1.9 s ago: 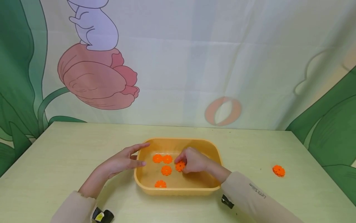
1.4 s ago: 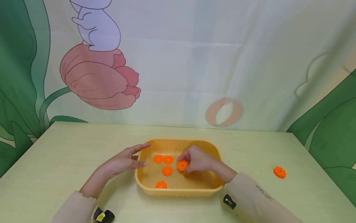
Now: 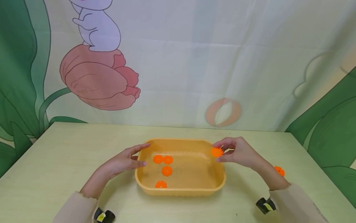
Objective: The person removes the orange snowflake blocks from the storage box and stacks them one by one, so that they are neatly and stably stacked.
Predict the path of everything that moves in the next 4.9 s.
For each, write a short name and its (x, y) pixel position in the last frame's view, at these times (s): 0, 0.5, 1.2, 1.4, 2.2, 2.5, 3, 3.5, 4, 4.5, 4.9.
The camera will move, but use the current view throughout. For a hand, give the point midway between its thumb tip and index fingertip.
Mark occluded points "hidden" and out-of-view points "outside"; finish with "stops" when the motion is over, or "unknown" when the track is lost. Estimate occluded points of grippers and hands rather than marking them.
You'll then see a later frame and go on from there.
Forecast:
orange snowflake block: (217, 152) (239, 152) (263, 156) (270, 158) (281, 164) (280, 166) (279, 168) (279, 168) stops
right hand: (212, 150) (232, 150) (253, 153) (260, 154) (269, 160) (269, 163) (269, 164) (269, 165) (268, 165) (269, 159) (261, 153)

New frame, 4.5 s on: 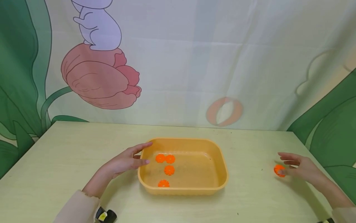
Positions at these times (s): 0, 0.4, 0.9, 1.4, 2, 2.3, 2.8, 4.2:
right hand: (270, 158) (262, 152) (244, 149) (223, 147) (200, 151) (189, 155) (175, 161) (165, 177)

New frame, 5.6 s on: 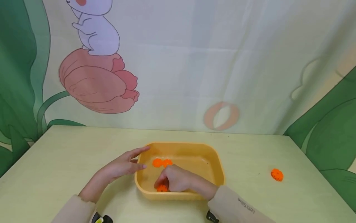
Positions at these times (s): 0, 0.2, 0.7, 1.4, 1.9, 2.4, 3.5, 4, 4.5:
orange snowflake block: (162, 189) (163, 189) (169, 182) (194, 166) (219, 160) (238, 160) (271, 166) (278, 168) (280, 171)
right hand: (164, 182) (165, 181) (170, 177) (191, 163) (214, 157) (231, 157) (261, 161) (267, 163) (270, 167)

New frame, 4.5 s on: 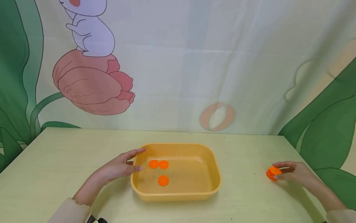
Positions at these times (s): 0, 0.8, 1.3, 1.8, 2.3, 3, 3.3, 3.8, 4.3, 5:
right hand: (265, 166) (264, 168) (264, 169) (264, 157) (244, 153) (205, 153) (184, 159) (167, 167) (162, 174) (163, 176)

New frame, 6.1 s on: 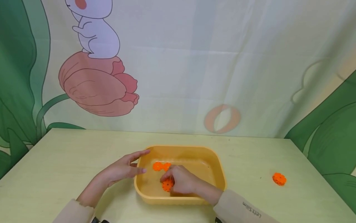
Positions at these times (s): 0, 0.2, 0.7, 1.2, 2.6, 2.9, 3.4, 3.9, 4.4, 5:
orange snowflake block: (167, 185) (168, 185) (169, 186) (178, 181) (221, 166) (233, 164) (250, 166) (268, 168) (275, 170) (281, 170)
right hand: (168, 179) (169, 179) (169, 180) (177, 175) (215, 163) (226, 161) (242, 162) (259, 163) (265, 164) (271, 164)

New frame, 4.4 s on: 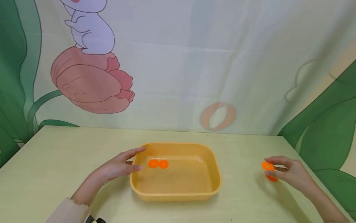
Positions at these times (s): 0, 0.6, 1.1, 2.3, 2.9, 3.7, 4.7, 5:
orange snowflake block: (268, 167) (275, 167) (275, 168) (274, 173) stops
right hand: (259, 161) (264, 161) (264, 163) (264, 167) (264, 167) (251, 153) (203, 149) (189, 152)

